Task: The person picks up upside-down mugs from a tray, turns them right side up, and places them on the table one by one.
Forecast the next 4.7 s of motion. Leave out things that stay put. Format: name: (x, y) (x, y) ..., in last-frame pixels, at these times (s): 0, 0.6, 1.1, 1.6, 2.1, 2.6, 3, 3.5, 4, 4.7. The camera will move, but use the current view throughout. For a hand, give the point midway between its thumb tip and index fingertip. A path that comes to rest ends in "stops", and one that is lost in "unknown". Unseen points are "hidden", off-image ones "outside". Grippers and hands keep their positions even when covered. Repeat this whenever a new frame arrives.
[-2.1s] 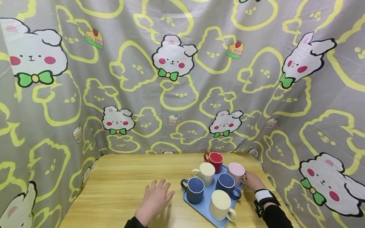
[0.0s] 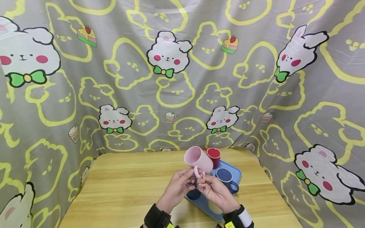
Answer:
pink mug: (198, 160) (197, 162) (192, 160) (174, 157) (138, 161) (128, 163) (129, 162) (125, 164) stops
left hand: (198, 173) (201, 176) (197, 174) (181, 172) (146, 169) (134, 172) (132, 171) (129, 172) (140, 176) (197, 151)
right hand: (203, 175) (199, 178) (196, 179) (208, 170) (227, 176) (231, 180) (229, 182) stops

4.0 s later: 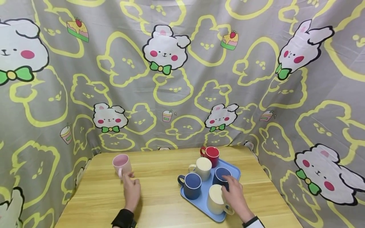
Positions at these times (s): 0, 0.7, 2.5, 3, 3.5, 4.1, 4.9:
red mug with white inside: (212, 156) (212, 156) hidden (210, 150) (207, 147) (183, 161) (181, 163)
left hand: (137, 177) (195, 150) unknown
right hand: (227, 182) (229, 183) (234, 185) (235, 184) (228, 180) (210, 178) (189, 181)

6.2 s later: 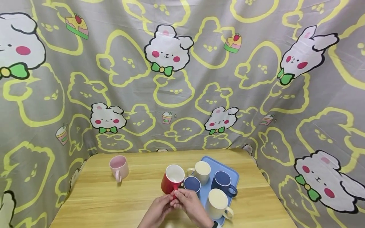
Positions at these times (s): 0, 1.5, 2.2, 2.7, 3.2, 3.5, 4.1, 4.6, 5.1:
red mug with white inside: (173, 180) (137, 167) stops
blue mug: (221, 182) (221, 182) (221, 182) (221, 182) (221, 182) (221, 182) (221, 181) (224, 178) (226, 162)
right hand: (175, 194) (138, 178) (136, 178) (149, 185) (207, 180) (241, 183) (234, 189) (236, 186) (236, 177)

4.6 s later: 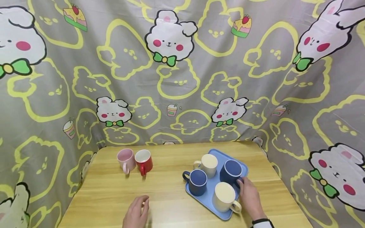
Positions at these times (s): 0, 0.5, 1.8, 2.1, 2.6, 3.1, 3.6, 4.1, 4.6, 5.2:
blue mug: (231, 172) (233, 157) (203, 167) (197, 170) (193, 170) (187, 173) (175, 170) (166, 164) (161, 165) (158, 162)
left hand: (152, 200) (157, 199) (179, 194) (195, 189) (200, 187) (195, 190) (183, 186) (172, 179) (167, 178) (165, 173)
right hand: (244, 181) (244, 172) (214, 183) (210, 186) (203, 188) (197, 190) (201, 190) (233, 183) (252, 180) (249, 180)

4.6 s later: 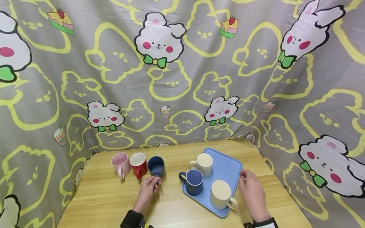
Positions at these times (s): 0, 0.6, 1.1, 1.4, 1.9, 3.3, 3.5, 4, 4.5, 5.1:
small cream mug: (204, 164) (204, 164) (204, 164) (204, 164) (204, 164) (204, 164) (204, 163) (203, 165) (198, 152) (192, 152)
left hand: (163, 179) (160, 175) (160, 173) (158, 172) (156, 173) (198, 162) (199, 163) (198, 166) (193, 157) (192, 163)
right hand: (246, 176) (243, 176) (244, 177) (246, 179) (242, 180) (241, 177) (239, 177) (240, 179) (238, 176) (226, 174)

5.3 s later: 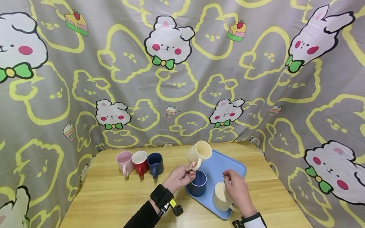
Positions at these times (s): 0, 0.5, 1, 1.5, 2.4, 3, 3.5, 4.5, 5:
small cream mug: (200, 153) (198, 152) (198, 153) (192, 151) (175, 156) (170, 159) stops
left hand: (197, 165) (197, 165) (198, 165) (193, 168) (163, 185) (150, 193) (154, 193) (166, 188) (188, 174)
right hand: (228, 176) (208, 168) (198, 165) (192, 165) (173, 169) (170, 172) (172, 173) (179, 184) (196, 189)

